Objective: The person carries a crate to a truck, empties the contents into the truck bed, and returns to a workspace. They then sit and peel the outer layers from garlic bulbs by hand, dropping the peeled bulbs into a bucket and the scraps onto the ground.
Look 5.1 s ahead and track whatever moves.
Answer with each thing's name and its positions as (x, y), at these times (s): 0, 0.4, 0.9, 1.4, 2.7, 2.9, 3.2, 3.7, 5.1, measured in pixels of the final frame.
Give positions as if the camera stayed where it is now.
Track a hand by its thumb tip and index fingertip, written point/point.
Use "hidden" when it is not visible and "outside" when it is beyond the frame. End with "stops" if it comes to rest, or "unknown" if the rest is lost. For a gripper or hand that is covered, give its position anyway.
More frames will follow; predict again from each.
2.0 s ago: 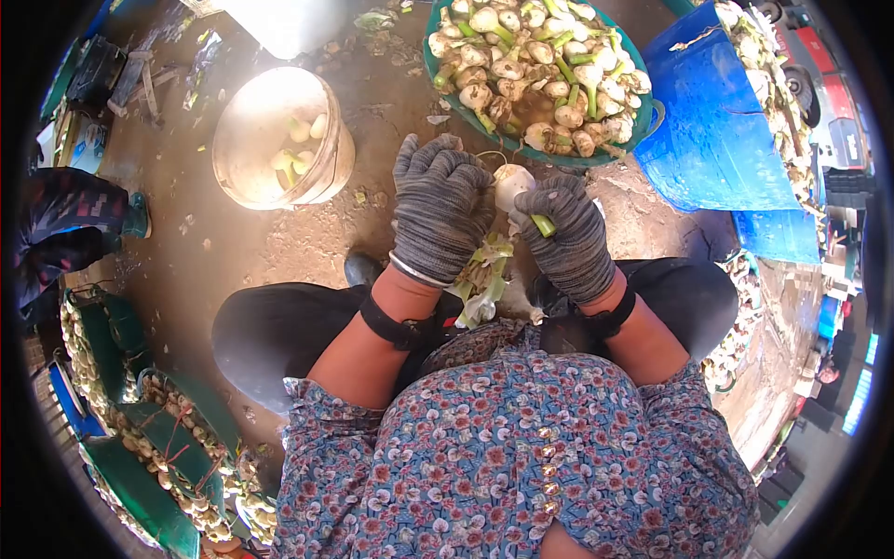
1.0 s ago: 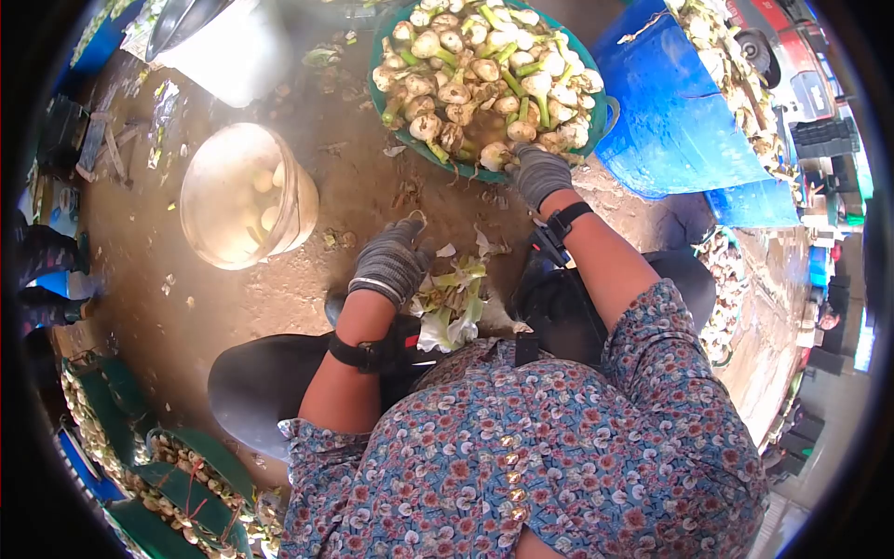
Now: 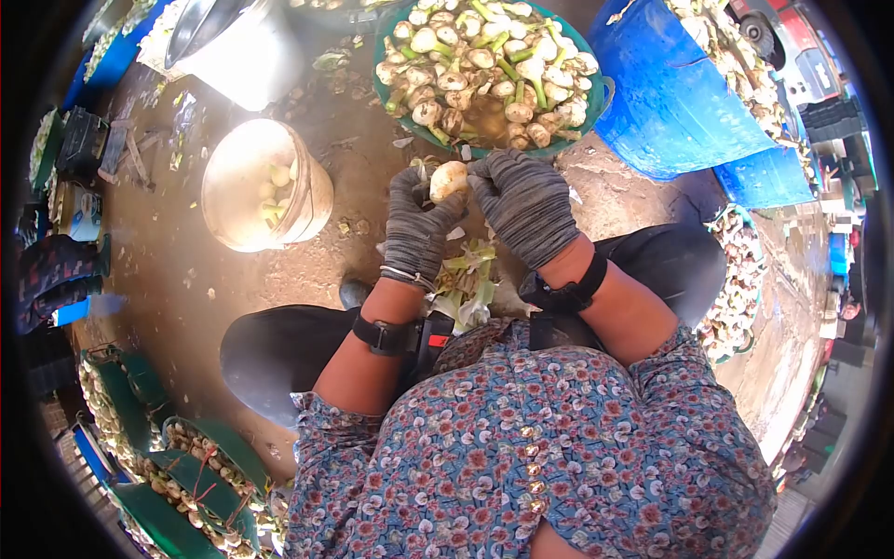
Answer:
garlic bulb with green stem: (448, 182) (436, 175) (452, 200) (462, 206) (420, 207) (442, 193) (434, 187) (450, 190) (450, 203)
left hand: (460, 196)/(432, 170) (427, 192)/(428, 154) (463, 219)/(456, 174) (478, 234)/(464, 179) (444, 205)/(429, 187) (436, 204)/(435, 178) (435, 194)/(430, 174) (453, 208)/(432, 183) (453, 231)/(441, 180)
right hand: (477, 181)/(482, 171) (553, 124)/(554, 117) (479, 193)/(473, 178) (485, 209)/(480, 198) (494, 194)/(499, 178) (492, 188)/(497, 157) (497, 186)/(490, 163) (475, 194)/(477, 186) (469, 219)/(467, 207)

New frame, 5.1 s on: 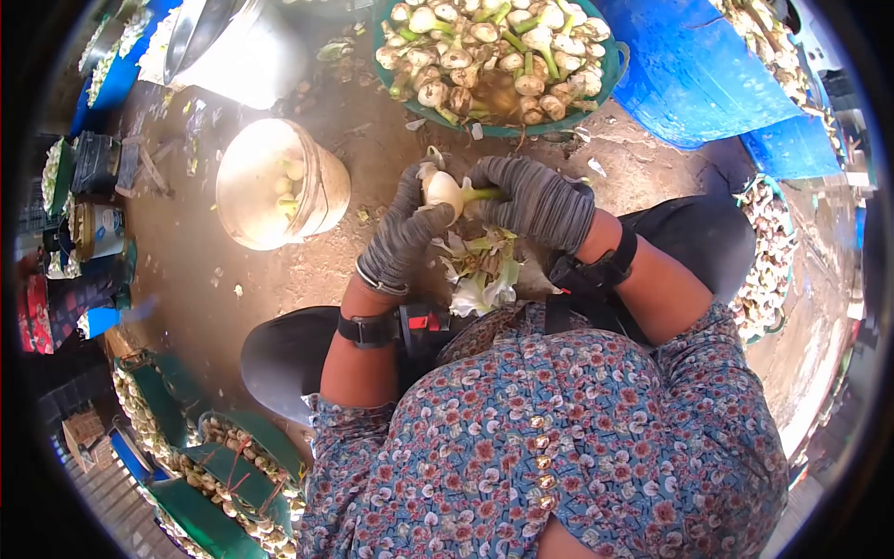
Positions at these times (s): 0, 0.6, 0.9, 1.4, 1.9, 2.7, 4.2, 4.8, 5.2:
garlic bulb with green stem: (446, 194) (413, 184) (460, 201) (479, 170) (459, 184) (456, 190) (382, 191) hidden hidden
garlic bulb with green stem: hidden hidden hidden hidden hidden hidden hidden (520, 82) (459, 110)
left hand: (459, 219)/(443, 167) (401, 183)/(423, 151) (437, 187)/(475, 166) (450, 185)/(441, 176) (394, 192)/(389, 173) (427, 197)/(425, 186) (419, 200)/(407, 187) (447, 209)/(436, 193) (438, 157)/(426, 125)
right hand: (473, 207)/(472, 193) (489, 275)/(466, 245) (488, 204)/(478, 170) (464, 220)/(471, 198) (501, 194)/(491, 188) (472, 225)/(457, 214) (429, 204)/(405, 180) (523, 86)/(527, 70) (464, 124)/(467, 97)

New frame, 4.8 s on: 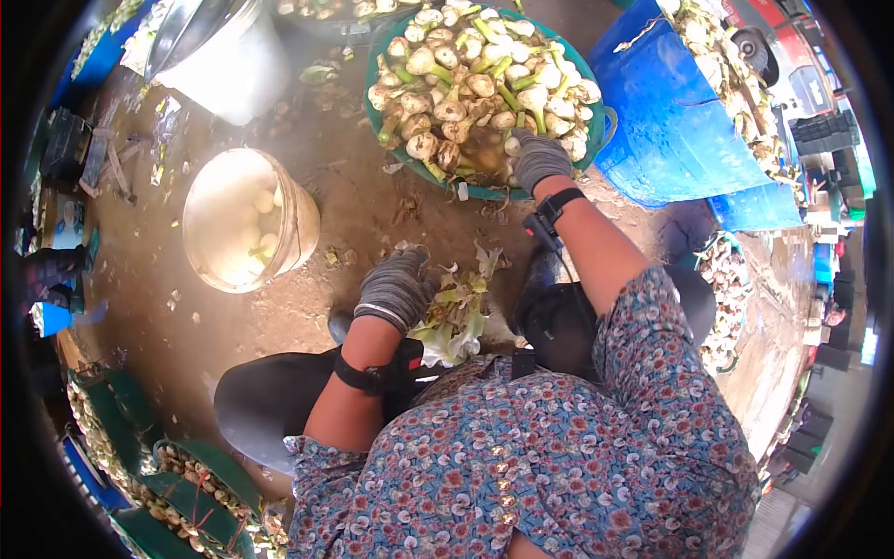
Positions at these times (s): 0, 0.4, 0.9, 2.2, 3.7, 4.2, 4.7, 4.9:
garlic bulb with green stem: (513, 145) (466, 186) (455, 255) (469, 289) (473, 323) (253, 235) hidden hidden
left hand: (434, 276)/(422, 257) (439, 232)/(426, 193) (459, 267)/(442, 225) (488, 315)/(474, 246) (482, 287)/(486, 271) (284, 230)/(255, 217) (358, 220)/(341, 201) (375, 224)/(361, 202)
right hand: (515, 150)/(521, 134) (471, 204)/(473, 171) (493, 259)/(490, 244) (505, 288)/(499, 266) (482, 267)/(484, 257) (494, 248)/(499, 220) (534, 173)/(536, 155) (532, 169)/(537, 146)

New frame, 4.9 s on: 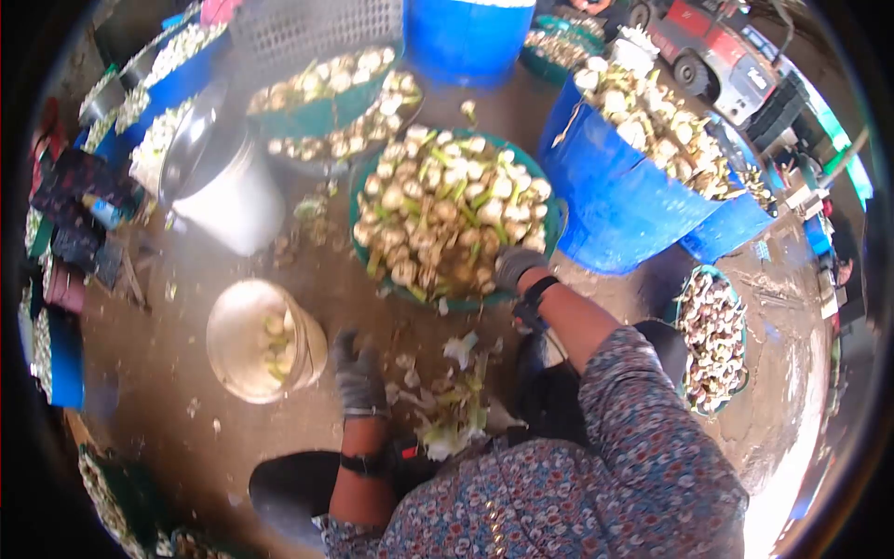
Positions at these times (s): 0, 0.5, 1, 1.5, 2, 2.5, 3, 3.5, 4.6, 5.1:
garlic bulb with green stem: hidden (431, 344) (427, 353) (430, 364) (433, 363) (437, 368) (439, 335) (273, 356) hidden hidden
garlic bulb with green stem: hidden hidden hidden hidden hidden hidden hidden hidden (414, 341) (428, 354)
left hand: (372, 341)/(360, 325) (432, 354)/(423, 330) (427, 365)/(416, 337) (424, 378)/(422, 342) (441, 377)/(439, 343) (461, 384)/(455, 352) (448, 389)/(425, 344) (276, 362)/(296, 339) (415, 353)/(404, 331) (425, 376)/(417, 342)
right hand: (496, 275)/(498, 254) (451, 353)/(446, 323) (451, 346)/(458, 339) (490, 296)/(495, 291) (458, 365)/(449, 349) (442, 378)/(439, 354) (472, 334)/(459, 320) (457, 383)/(457, 367) (454, 335)/(450, 319) (473, 319)/(476, 313)

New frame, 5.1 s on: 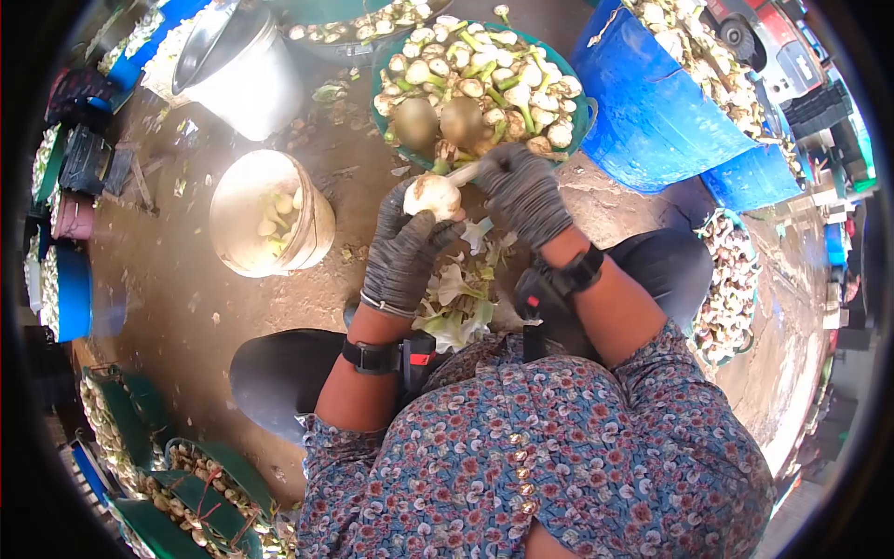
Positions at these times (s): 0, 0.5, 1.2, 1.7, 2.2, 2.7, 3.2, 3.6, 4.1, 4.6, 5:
garlic bulb with green stem: (433, 197) (433, 211) (449, 227) (451, 223) (426, 219) hidden hidden hidden hidden hidden hidden
garlic bulb with green stem: hidden hidden hidden hidden hidden hidden hidden hidden (407, 172) (427, 194) (432, 207)
left hand: (427, 214)/(422, 181) (436, 219)/(453, 197) (459, 235)/(472, 225) (469, 251)/(459, 201) (417, 217)/(426, 195) (316, 188)/(342, 177) (400, 199)/(411, 191) (386, 184)/(395, 181) (407, 183)/(400, 164) (426, 202)/(419, 181) (418, 212)/(433, 183)
right hand: (486, 164)/(490, 161) (465, 214)/(453, 190) (481, 229)/(477, 215) (474, 223)/(476, 222) (459, 212)/(462, 208) (469, 105)/(481, 93) (505, 117)/(511, 110) (444, 120)/(439, 99) (416, 185)/(415, 153) (456, 178)/(460, 169) (498, 158)/(500, 136)

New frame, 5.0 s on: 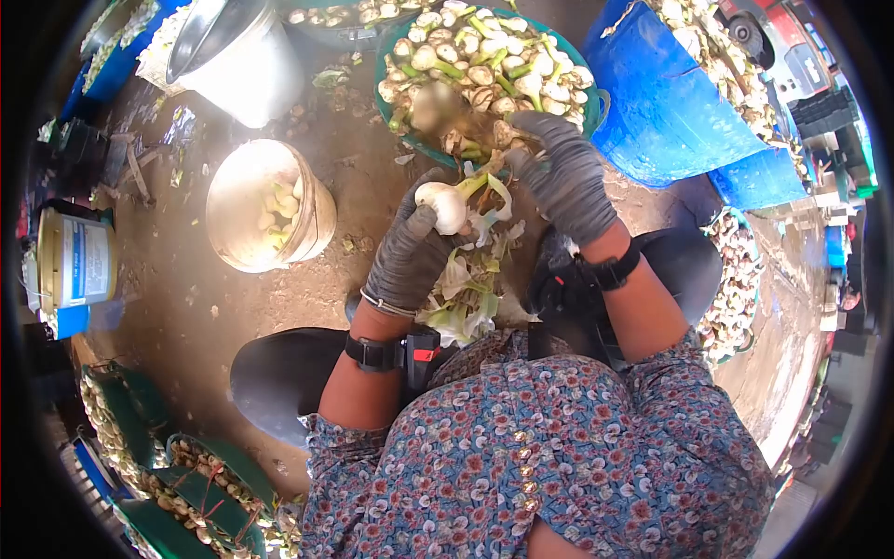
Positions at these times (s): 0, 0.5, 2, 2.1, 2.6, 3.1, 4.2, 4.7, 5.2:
garlic bulb with green stem: (444, 205) (457, 225) hidden hidden hidden hidden hidden hidden hidden
garlic bulb with green stem: hidden hidden (441, 141) (434, 156) (443, 186) (454, 196) (461, 223) stops
left hand: (430, 212)/(445, 178) (479, 248)/(465, 186) (404, 176)/(397, 168) (423, 177)/(414, 161) (444, 200)/(426, 177) (439, 202)/(454, 178) (482, 231)/(467, 198) (469, 236)/(460, 210) (460, 241)/(462, 197)
right hand: (515, 154)/(517, 130) (485, 210)/(485, 202) (442, 150)/(450, 126) (439, 168)/(442, 136) (475, 185)/(476, 170) (522, 155)/(524, 131) (493, 227)/(486, 205) (487, 226)/(486, 217) (516, 206)/(527, 197)

